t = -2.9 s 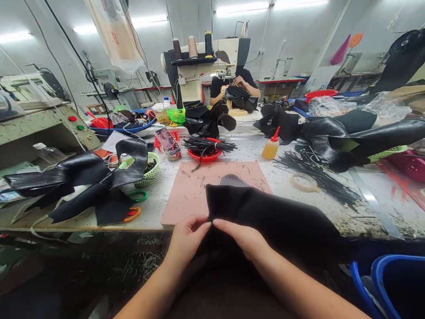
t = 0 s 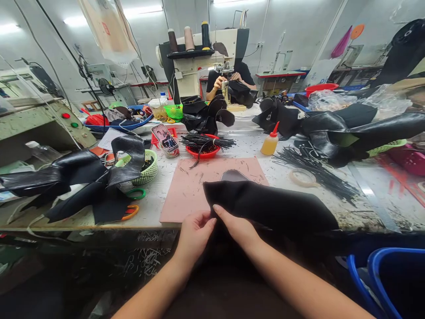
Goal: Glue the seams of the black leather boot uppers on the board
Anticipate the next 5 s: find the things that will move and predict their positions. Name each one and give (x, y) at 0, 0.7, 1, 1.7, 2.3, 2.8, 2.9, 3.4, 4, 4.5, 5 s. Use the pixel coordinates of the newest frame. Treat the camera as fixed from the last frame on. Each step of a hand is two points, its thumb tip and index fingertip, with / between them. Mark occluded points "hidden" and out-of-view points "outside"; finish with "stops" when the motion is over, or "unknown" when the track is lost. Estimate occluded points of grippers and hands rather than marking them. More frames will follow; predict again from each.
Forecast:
black leather boot upper: (256, 213) (254, 205) (253, 202) (251, 228) (240, 223) (235, 227) (235, 229) (240, 221) (246, 227) (248, 231) (226, 223)
left hand: (218, 218)/(221, 217) (218, 217)/(217, 211) (216, 218)/(216, 211) (212, 207)/(215, 204) (212, 200)/(215, 208) (205, 215)/(214, 216) (204, 219)/(213, 215) (193, 220)/(198, 207) (197, 256)/(200, 251) (181, 230)/(187, 213) (234, 221)/(229, 233)

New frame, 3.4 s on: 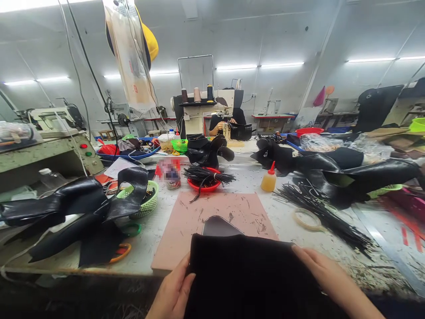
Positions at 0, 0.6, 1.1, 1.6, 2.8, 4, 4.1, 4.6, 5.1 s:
black leather boot upper: (246, 275) (253, 285) (252, 298) (231, 283) (233, 277) (225, 289) (225, 288) (220, 290) (218, 294)
left hand: (194, 270)/(200, 252) outside/(199, 314) (181, 282)/(188, 260) (239, 279)/(234, 294) unknown
right hand: (291, 244)/(297, 260) (302, 236)/(300, 236) (268, 269)/(276, 297) outside outside (225, 303)/outside (226, 299)/outside (221, 286)/(227, 314) (226, 279)/(235, 294)

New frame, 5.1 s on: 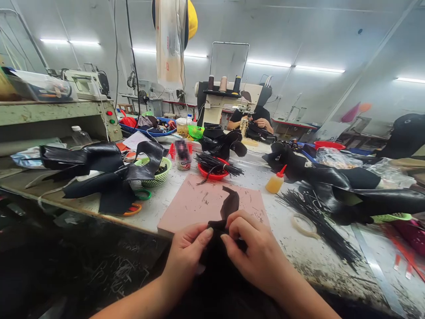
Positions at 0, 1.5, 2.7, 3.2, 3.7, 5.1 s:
black leather boot upper: (219, 244) (222, 247) (216, 247) (216, 242) (221, 238) (223, 234)
left hand: (215, 229)/(220, 232) (213, 220)/(212, 222) (212, 231)/(218, 224) (211, 231)/(226, 222) (224, 224)/(229, 218) (229, 220)/(233, 216)
right hand: (228, 235)/(234, 245) (232, 225)/(236, 231) (225, 223)/(228, 221) (223, 219)/(224, 217) (233, 213)/(237, 217) (232, 211)/(234, 216)

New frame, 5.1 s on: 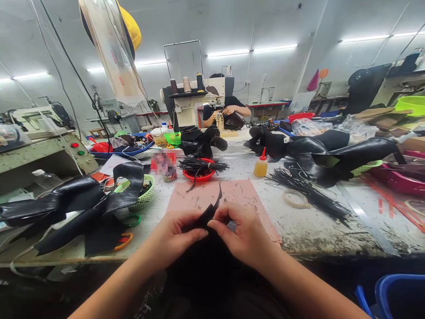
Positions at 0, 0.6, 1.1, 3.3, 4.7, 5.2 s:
black leather boot upper: (207, 250) (211, 253) (209, 254) (283, 259) hidden hidden
black leather boot upper: (339, 154) (339, 154) (339, 154) (339, 154) (328, 147) (343, 97)
left hand: (210, 232)/(216, 225) (207, 238)/(207, 224) (204, 244)/(204, 231) unknown
right hand: (212, 221)/(215, 226) (213, 228)/(218, 233) (218, 228)/(218, 231) (227, 234)/(233, 235) (303, 143)/(306, 142) (350, 92)/(345, 82)

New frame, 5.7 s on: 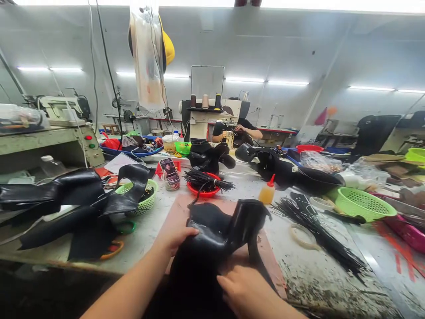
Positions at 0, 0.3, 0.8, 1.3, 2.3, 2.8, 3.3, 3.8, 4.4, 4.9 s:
black leather boot upper: (219, 239) (228, 262) (221, 272) (225, 279) (248, 282) (247, 279) (249, 285) (250, 290) (247, 293) (253, 300)
left hand: (203, 225)/(204, 211) (209, 249)/(221, 232) (195, 237)/(200, 237) (197, 244)/(202, 249) (197, 246)/(205, 253) (201, 246)/(210, 254) (199, 246)/(207, 258) (199, 256)/(211, 261) (198, 255)/(203, 269) (198, 256)/(202, 273)
right hand: (226, 287)/(219, 281) (224, 221)/(217, 221) (215, 248)/(217, 243) (220, 250)/(221, 249) (214, 273)/(209, 283) (217, 258)/(213, 266) (211, 265)/(197, 258) (210, 274)/(195, 269) (212, 274)/(204, 279) (207, 280)/(197, 275)

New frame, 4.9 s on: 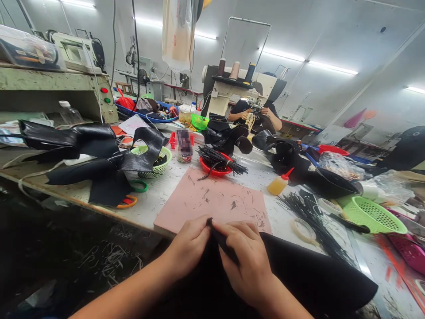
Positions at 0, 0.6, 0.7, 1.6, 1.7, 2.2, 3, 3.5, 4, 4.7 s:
black leather boot upper: (272, 270) (270, 270) (269, 265) (239, 254) (236, 249) (238, 260) (239, 265) (246, 279) (248, 280) (249, 288)
left hand: (214, 223)/(215, 237) (211, 231)/(214, 237) (208, 238)/(216, 236) (223, 224)/(225, 213) (223, 219)/(229, 209) (252, 214)/(263, 215) (239, 236)/(241, 226) (244, 246)/(248, 229) (243, 248)/(251, 229) (256, 253)/(243, 252)
right hand: (225, 244)/(216, 238) (221, 248)/(218, 257) (221, 246)/(218, 256) (247, 239)/(245, 248) (249, 231)/(252, 240) (258, 257)/(259, 261) (249, 238)/(252, 244) (256, 238)/(265, 250) (257, 236)/(265, 252) (252, 238)/(259, 253)

